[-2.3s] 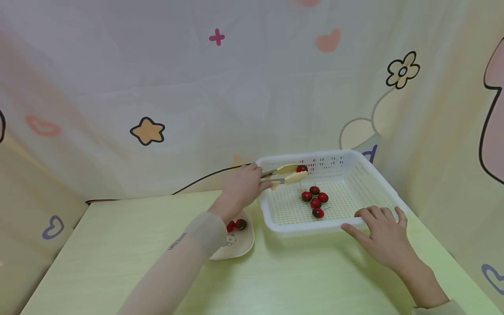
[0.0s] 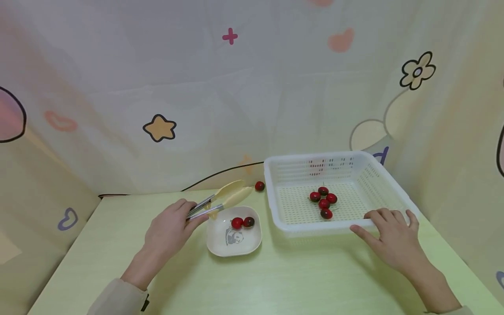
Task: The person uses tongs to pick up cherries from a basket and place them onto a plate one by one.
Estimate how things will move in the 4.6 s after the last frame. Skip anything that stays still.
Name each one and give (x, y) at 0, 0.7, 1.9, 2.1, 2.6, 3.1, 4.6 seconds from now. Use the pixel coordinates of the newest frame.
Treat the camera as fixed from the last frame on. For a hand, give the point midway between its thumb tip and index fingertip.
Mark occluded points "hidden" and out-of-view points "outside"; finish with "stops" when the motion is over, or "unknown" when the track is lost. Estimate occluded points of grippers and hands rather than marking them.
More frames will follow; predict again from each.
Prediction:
metal tongs with yellow tips: (214, 203) (233, 191) (238, 192) (236, 190) (225, 194) (215, 210) (227, 200)
red cherry: (260, 186) (260, 186) (258, 184) (256, 183) (250, 183) (243, 197) (224, 236)
left hand: (210, 210) (228, 198) (233, 197) (231, 197) (220, 202) (208, 215) (220, 208)

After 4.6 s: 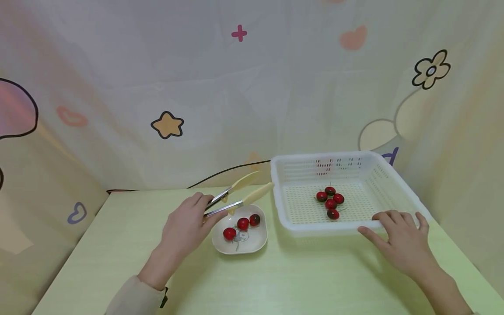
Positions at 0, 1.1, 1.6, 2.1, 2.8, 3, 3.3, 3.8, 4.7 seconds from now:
metal tongs with yellow tips: (233, 198) (295, 198) (309, 199) (314, 207) (315, 208) (314, 208) (312, 203) (306, 196) (274, 188)
red cherry: (333, 214) (333, 214) (333, 214) (333, 214) (331, 210) (331, 209) (331, 203) (328, 194) (300, 181)
left hand: (226, 206) (277, 203) (294, 203) (300, 207) (304, 209) (303, 208) (301, 205) (290, 199) (261, 194)

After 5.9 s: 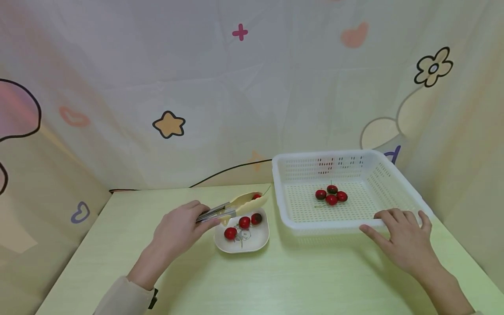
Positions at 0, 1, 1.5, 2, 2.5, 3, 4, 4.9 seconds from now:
metal tongs with yellow tips: (228, 210) (220, 233) (218, 223) (224, 213) (235, 197) (262, 186) (294, 181) (303, 186)
red cherry: (257, 198) (254, 233) stops
left hand: (220, 214) (210, 237) (209, 227) (215, 221) (225, 204) (250, 192) (281, 186) (294, 186)

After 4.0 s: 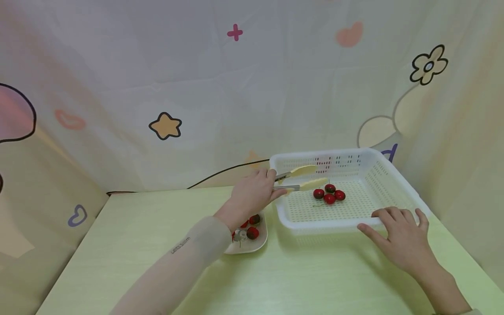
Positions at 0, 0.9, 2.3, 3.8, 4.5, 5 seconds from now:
metal tongs with yellow tips: (292, 180) (301, 186) (304, 188) (290, 181) (269, 182) (246, 192)
red cherry: (319, 193) hidden (313, 187) (310, 175) (291, 173) (271, 180)
left hand: (279, 186) (292, 186) (294, 191) (279, 185) (257, 190) (237, 198)

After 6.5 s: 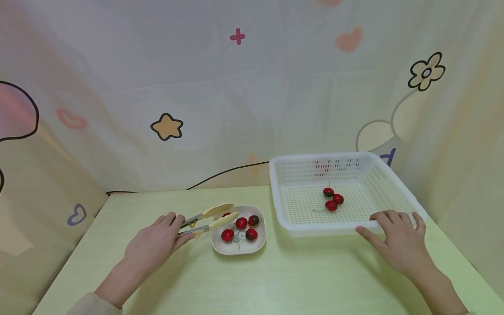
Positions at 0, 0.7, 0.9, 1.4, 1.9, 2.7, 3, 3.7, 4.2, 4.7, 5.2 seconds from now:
metal tongs with yellow tips: (203, 223) (210, 211) (217, 207) (242, 196) (265, 192) (288, 187) (299, 187) (311, 199) stops
left hand: (194, 228) (202, 216) (208, 214) (232, 204) (251, 197) (274, 191) (284, 189) (298, 199) stops

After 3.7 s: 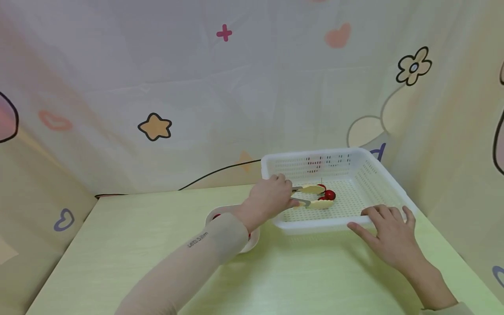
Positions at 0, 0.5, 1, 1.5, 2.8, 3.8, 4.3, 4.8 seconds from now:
metal tongs with yellow tips: (303, 196) (305, 198) (304, 198) (305, 196) (281, 183) (252, 186) (226, 195) (209, 205)
red cherry: (323, 199) (323, 199) (320, 198) (321, 196) (305, 175) (273, 175) (247, 183) (230, 191)
left hand: (291, 197) (293, 200) (294, 199) (293, 197) (269, 188) (242, 194) (218, 203) (201, 213)

